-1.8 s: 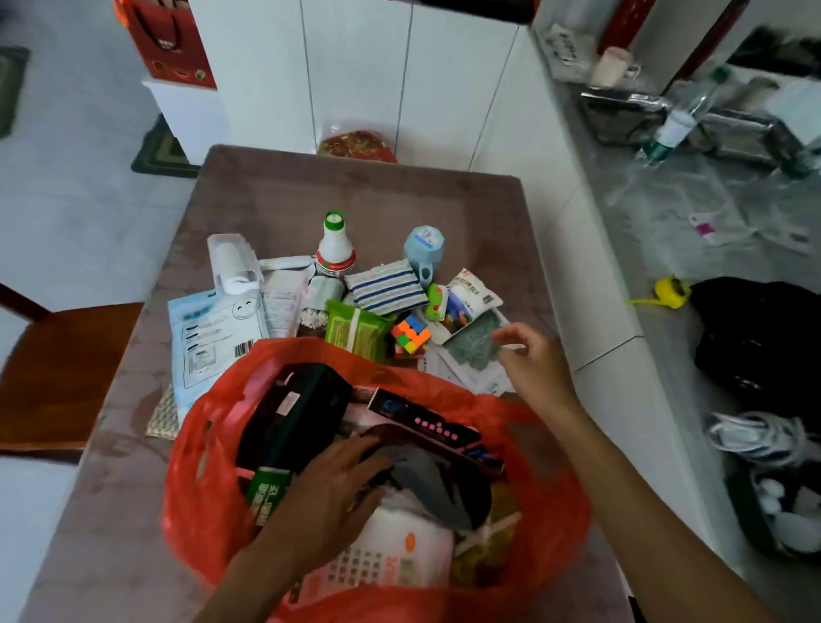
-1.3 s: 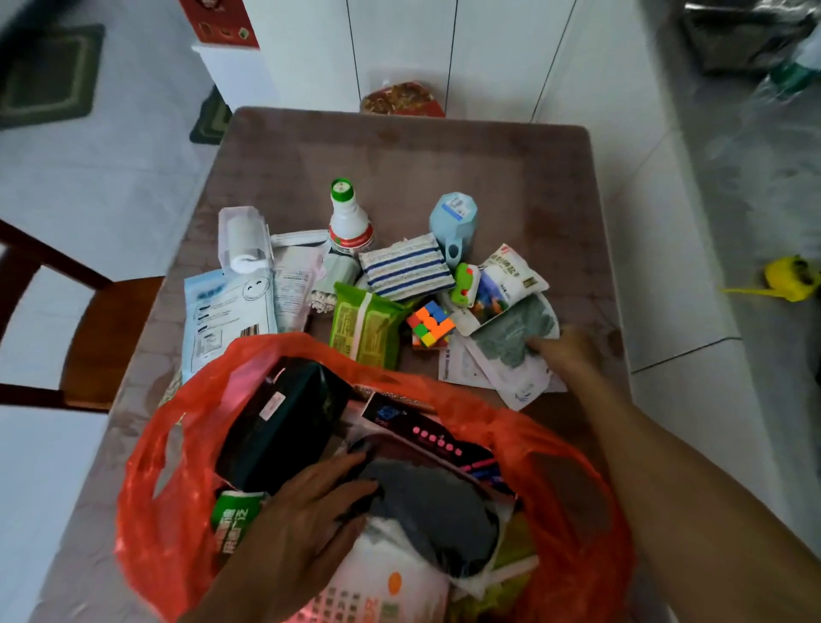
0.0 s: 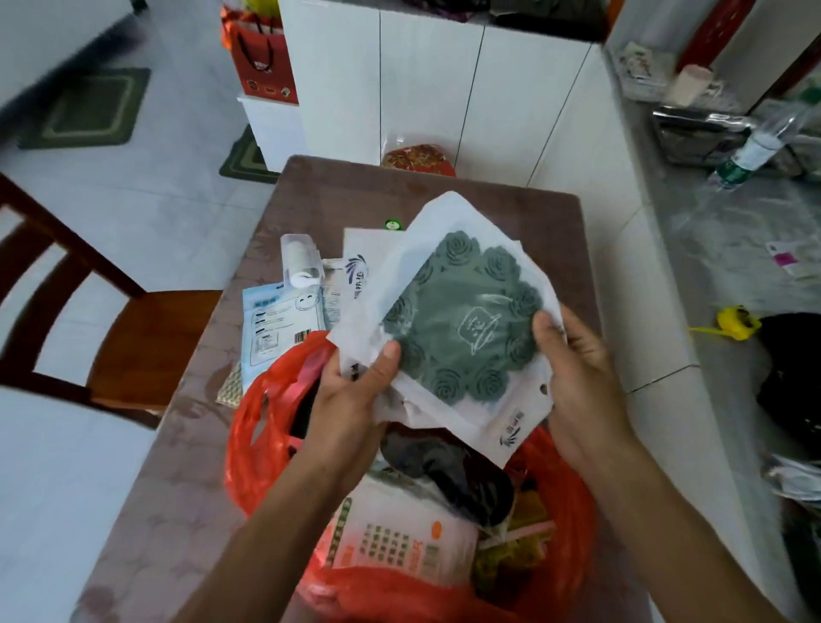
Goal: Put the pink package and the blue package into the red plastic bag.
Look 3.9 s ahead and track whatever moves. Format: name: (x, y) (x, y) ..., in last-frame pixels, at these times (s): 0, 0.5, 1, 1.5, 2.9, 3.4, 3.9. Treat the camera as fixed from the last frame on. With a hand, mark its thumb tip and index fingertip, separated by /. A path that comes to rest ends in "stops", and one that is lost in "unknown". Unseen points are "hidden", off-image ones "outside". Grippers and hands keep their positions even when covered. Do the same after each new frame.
red plastic bag: (410, 514) (410, 514) (410, 514) (406, 501) (417, 504) (409, 491) (409, 491)
green mat package: (459, 321) (413, 487) (421, 504) (421, 504) (421, 504) hidden hidden
pink mat package: (363, 276) (245, 356) (434, 441) (434, 441) (434, 441) (434, 441) hidden
blue disposable glove package: (281, 326) (281, 326) (281, 326) hidden (258, 309) (448, 439) (430, 424)
woven beige sponge block: (231, 385) (231, 385) (231, 385) (231, 385) (231, 385) (231, 385) (213, 425)
left hand: (395, 357)/(389, 332) (196, 382)/(207, 344) (312, 402)/(275, 350) (216, 317)/(219, 345) (232, 340)/(228, 329) (403, 453)/(391, 409) (230, 398)/(213, 380)
right hand: (533, 321)/(517, 298) (460, 442)/(441, 443) (568, 480)/(592, 442) (722, 302)/(691, 313) (541, 511)/(531, 451) unknown

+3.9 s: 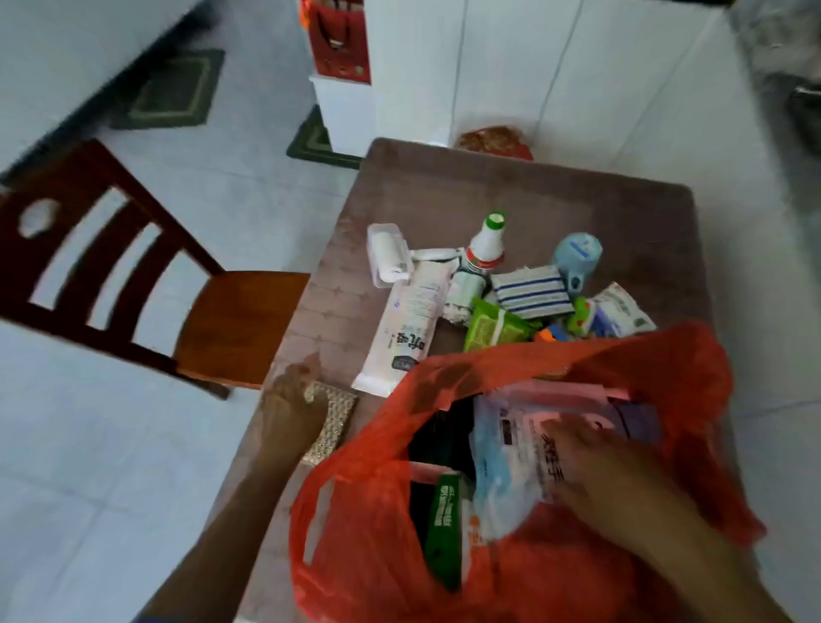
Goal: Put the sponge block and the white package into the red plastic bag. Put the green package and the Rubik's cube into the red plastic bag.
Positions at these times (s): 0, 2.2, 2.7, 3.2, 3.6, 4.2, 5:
red plastic bag: (513, 507) (575, 537) (548, 488) stops
blue disposable glove package: (552, 443) (605, 400) stops
woven beige sponge block: (326, 421) (543, 375) stops
long white package: (405, 328) hidden (575, 450) (527, 459) (574, 433) (574, 433) (609, 426)
green wipes package: (496, 329) (496, 329) (496, 329) (483, 330) (521, 284) (547, 494) (576, 535)
right hand: (543, 473)/(532, 410) (737, 458)/(777, 418) (688, 436)/(698, 419) (480, 357)/(502, 319) (516, 299)/(546, 270) (555, 471)/(555, 448) (653, 345)/(668, 357)

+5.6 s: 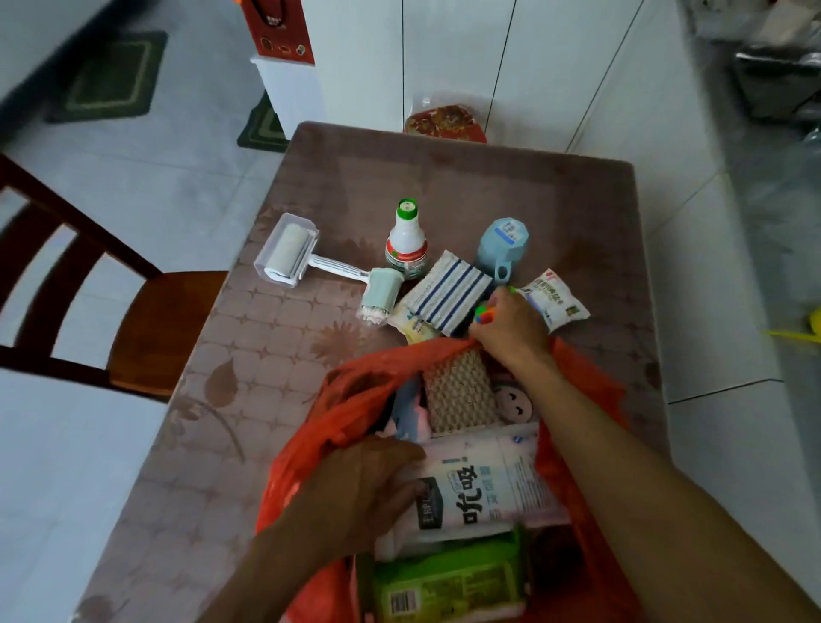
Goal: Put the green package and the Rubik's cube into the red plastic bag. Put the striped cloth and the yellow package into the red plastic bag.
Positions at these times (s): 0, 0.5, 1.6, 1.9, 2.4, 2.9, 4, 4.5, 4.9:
red plastic bag: (443, 495) (443, 495) (443, 495) (443, 495) (443, 495) (443, 495) (436, 571) (414, 592) (404, 570)
long white package: (472, 488) (435, 502) stops
Rubik's cube: (485, 313) (412, 422) (403, 436) (410, 433) (401, 431) (399, 431) (432, 374) stops
blue and white striped cloth: (448, 293) (448, 293) (474, 288) (464, 403) (473, 409) stops
yellow baby wipes package: (410, 322) (410, 322) (410, 322) (410, 322) (426, 300) (438, 236) (419, 566) stops
left hand: (424, 482)/(429, 448) (393, 462)/(401, 450) (395, 417)/(394, 419) (403, 427)/(398, 418) (372, 430)/(391, 401) (372, 431)/(394, 403) (270, 414)/(286, 428) (98, 281)/(142, 313) (143, 385)/(169, 430)
right hand: (472, 322)/(490, 301) (394, 428)/(400, 394) (500, 308)/(492, 283) (447, 454)/(459, 406) (437, 317)/(416, 281) (456, 284)/(468, 209) (694, 455)/(672, 464) outside outside

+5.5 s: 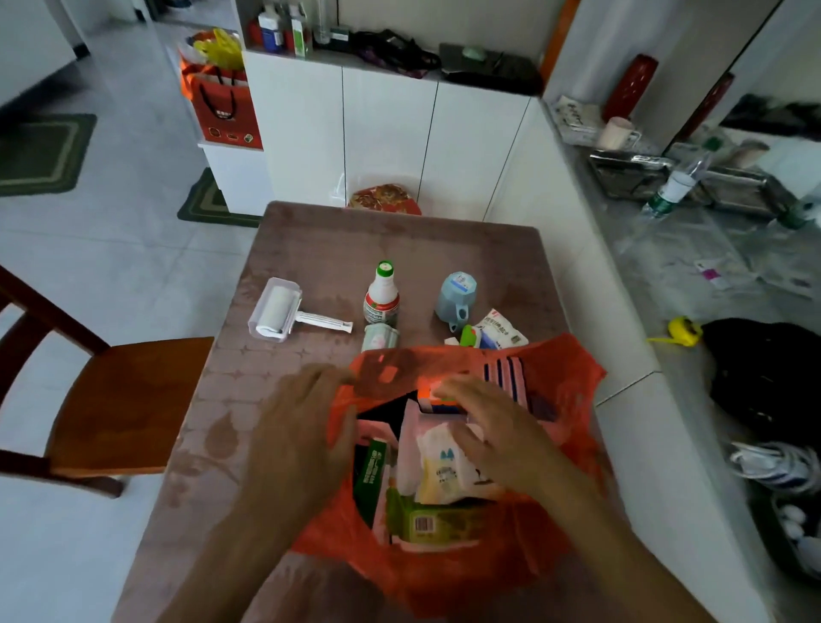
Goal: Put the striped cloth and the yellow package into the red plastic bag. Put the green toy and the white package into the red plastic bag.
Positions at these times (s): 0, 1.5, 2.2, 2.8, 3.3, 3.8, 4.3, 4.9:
red plastic bag: (443, 475) (453, 464) (458, 471) (464, 461) stops
small green toy: (470, 337) (470, 337) (470, 337) (470, 337) (470, 337) (470, 337) (470, 337) (402, 438)
white salt package: (499, 331) (488, 330) (513, 298) (430, 481) (445, 459) (450, 465) stops
pale green cotton swab container: (378, 338) (378, 338) (378, 338) (378, 338) (380, 341) (379, 439) (380, 484) (356, 477)
left hand: (368, 417)/(371, 390) (403, 361)/(415, 348) (370, 384)/(398, 366) (364, 345)/(366, 344) (367, 349)/(371, 322) (387, 498)/(363, 390) (334, 488)/(291, 453) (254, 343)/(251, 351)
right hand: (463, 418)/(453, 391) (492, 316)/(487, 312) (521, 310)/(511, 296) (425, 495)/(408, 440) (475, 435)/(467, 436) (430, 488)/(429, 393) (374, 529)/(364, 456) (397, 436)/(388, 419)

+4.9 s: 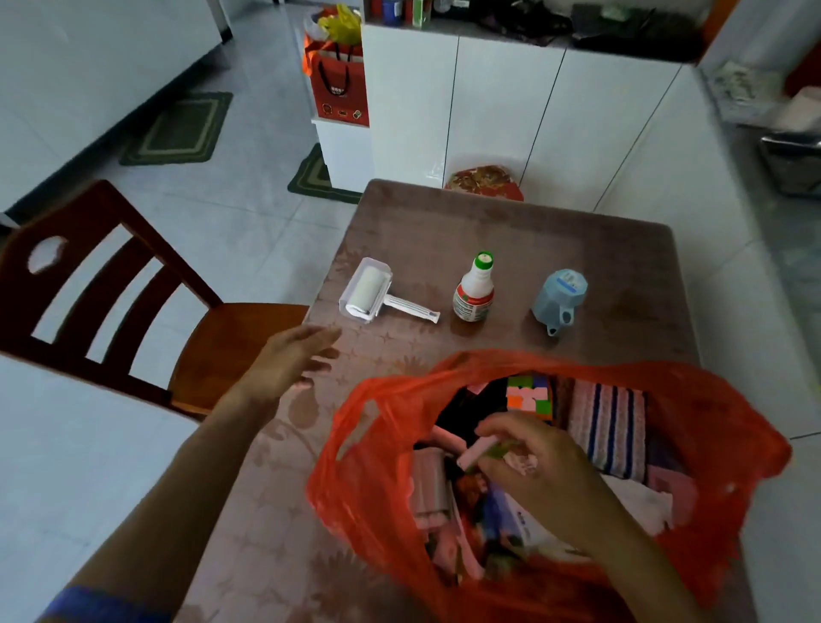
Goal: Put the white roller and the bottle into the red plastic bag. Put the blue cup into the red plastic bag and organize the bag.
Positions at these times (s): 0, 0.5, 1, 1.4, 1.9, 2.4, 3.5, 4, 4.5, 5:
red plastic bag: (539, 495) (539, 495) (539, 495) (515, 460) (532, 486) (539, 476) (528, 499) (590, 459) (593, 450) (526, 505)
small green toy: (481, 451) (474, 400) (499, 449) hidden hidden hidden hidden hidden hidden hidden
white lint roller: (367, 290) (372, 285) (418, 280) (528, 426) (540, 432) stops
white bottle with green cap: (475, 289) (475, 289) (475, 289) (475, 289) (475, 289) (473, 288) (664, 456) (649, 451) stops
blue cup: (561, 299) (561, 299) (561, 299) (561, 299) (561, 299) (561, 299) (561, 299) (565, 293) (559, 291) (669, 332)
left hand: (343, 329)/(340, 334) (391, 319)/(354, 277) (432, 331)/(399, 222) (574, 475)/(525, 381) (515, 307)/(513, 294) (485, 280)/(478, 263) (685, 544)/(708, 512) (580, 316)/(579, 308) (576, 325)/(585, 318) (601, 399)/(620, 419)
right hand: (483, 457)/(475, 436) (514, 443)/(506, 418) (644, 475)/(642, 431) (744, 457)/(746, 416) (810, 414)/(800, 391) outside outside outside (791, 372)/(765, 369) outside

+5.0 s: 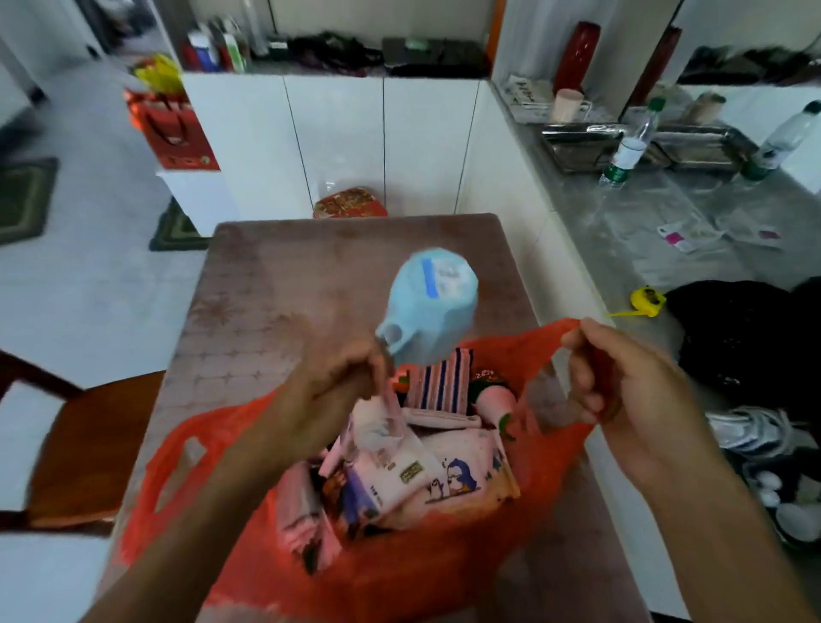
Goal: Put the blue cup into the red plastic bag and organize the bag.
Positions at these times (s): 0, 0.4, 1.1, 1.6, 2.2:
red plastic bag: (378, 488) (388, 519) (387, 494) (349, 349) (345, 348)
blue cup: (430, 306) (452, 398) (381, 281) stops
left hand: (377, 375)/(382, 388) (439, 454)/(456, 437) (199, 297)/(212, 316) (190, 192)/(212, 185) (157, 195)/(183, 203)
right hand: (580, 320)/(566, 346) (593, 351)/(572, 365) (556, 297)/(539, 310) (486, 216)/(479, 220) (483, 187)/(475, 184)

